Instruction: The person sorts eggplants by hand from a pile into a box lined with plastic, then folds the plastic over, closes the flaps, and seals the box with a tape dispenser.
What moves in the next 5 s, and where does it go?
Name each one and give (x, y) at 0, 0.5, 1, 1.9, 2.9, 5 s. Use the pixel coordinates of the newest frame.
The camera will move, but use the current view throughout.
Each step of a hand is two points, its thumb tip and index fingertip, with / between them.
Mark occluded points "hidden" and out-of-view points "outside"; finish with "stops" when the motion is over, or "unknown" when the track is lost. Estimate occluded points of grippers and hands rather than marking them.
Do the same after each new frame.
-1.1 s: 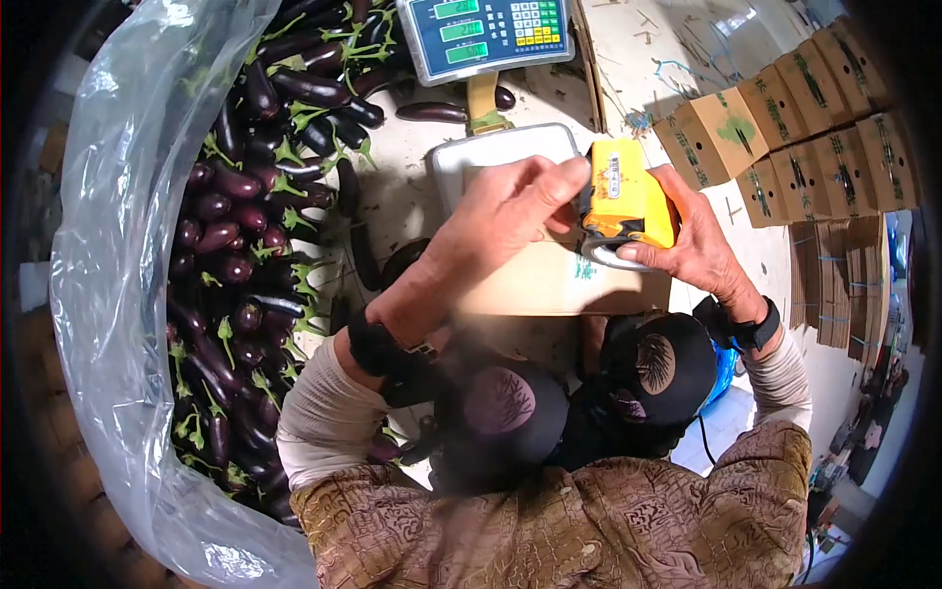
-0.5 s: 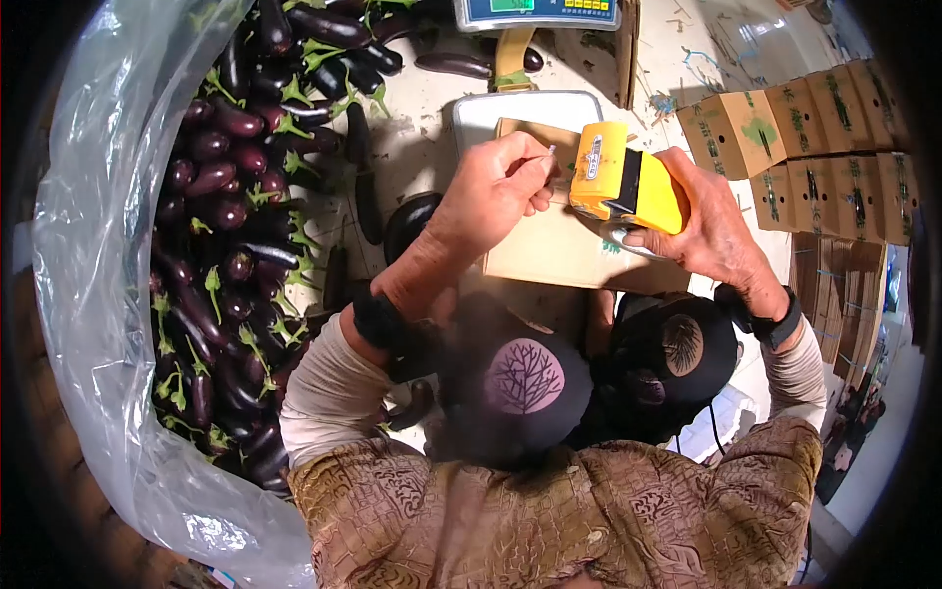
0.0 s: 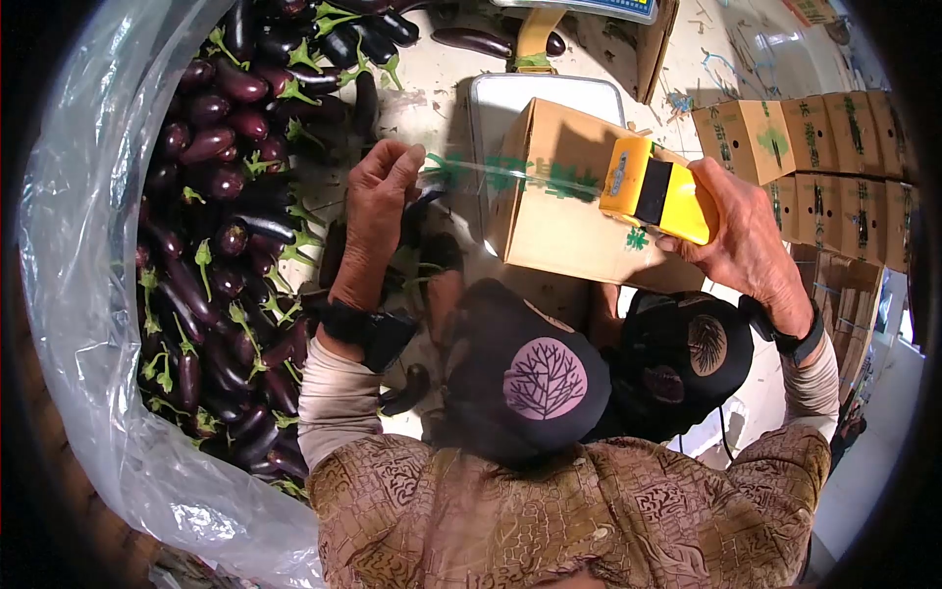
yellow tape dispenser: (655, 193) (630, 189) (621, 184) (616, 191) (690, 220) (684, 243)
cardboard box with green print: (581, 199) (581, 199) (581, 199) (581, 199) (581, 199) (535, 200)
left hand: (415, 150)/(418, 161) (421, 157)/(423, 169) (415, 160)/(418, 173) (484, 153)/(485, 146) (554, 128)/(552, 102) (494, 84)/(474, 95)
right hand: (672, 239)/(690, 185) (653, 233)/(665, 173) (639, 230)/(648, 167) (636, 222)/(640, 169) (713, 243)/(728, 206) (654, 234)/(657, 220)

